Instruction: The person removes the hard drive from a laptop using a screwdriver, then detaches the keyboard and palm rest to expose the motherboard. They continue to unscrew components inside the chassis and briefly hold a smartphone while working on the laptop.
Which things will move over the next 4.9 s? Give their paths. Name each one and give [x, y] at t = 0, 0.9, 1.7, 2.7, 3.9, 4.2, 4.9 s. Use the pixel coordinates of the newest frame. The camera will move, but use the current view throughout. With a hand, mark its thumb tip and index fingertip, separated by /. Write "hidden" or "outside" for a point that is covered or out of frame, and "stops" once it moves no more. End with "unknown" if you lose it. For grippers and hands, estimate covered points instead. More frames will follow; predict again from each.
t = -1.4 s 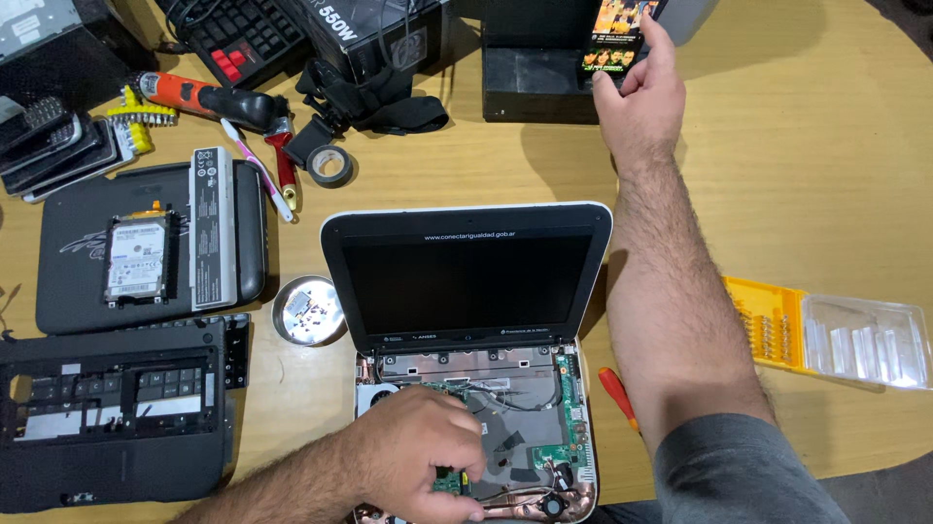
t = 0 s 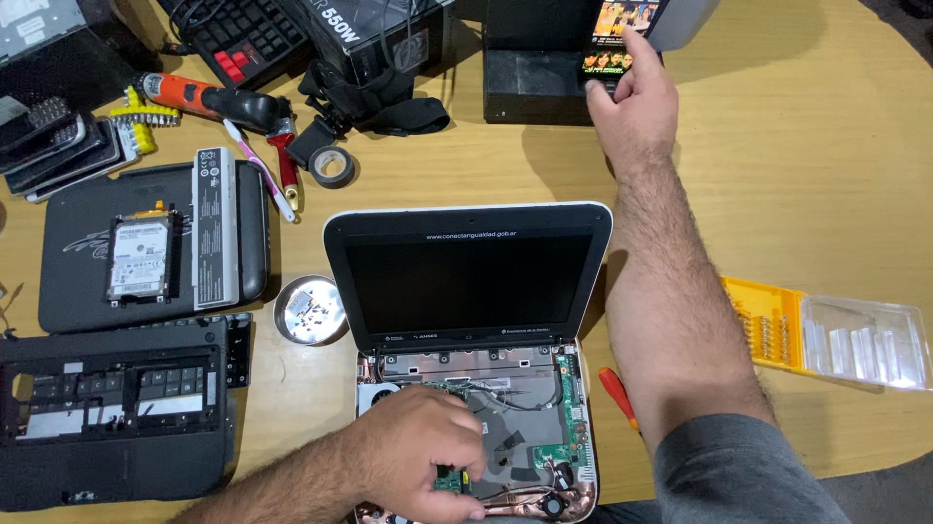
right hand: [593, 84]/[622, 30] [594, 77]/[630, 28] [596, 82]/[635, 34] [602, 83]/[622, 65] [598, 85]/[633, 37] [597, 85]/[629, 43] [595, 85]/[630, 34]

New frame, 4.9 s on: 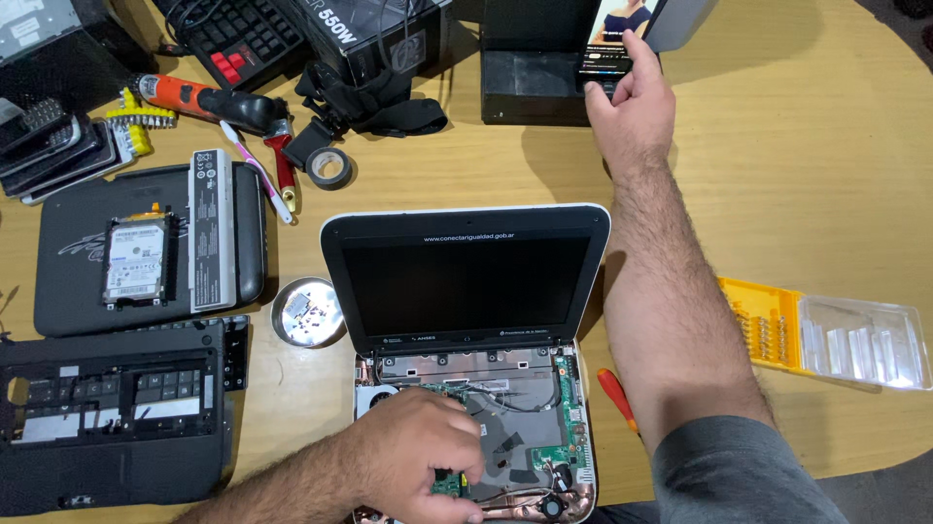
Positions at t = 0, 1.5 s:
right hand: [592, 85]/[628, 34] [582, 72]/[692, 12]

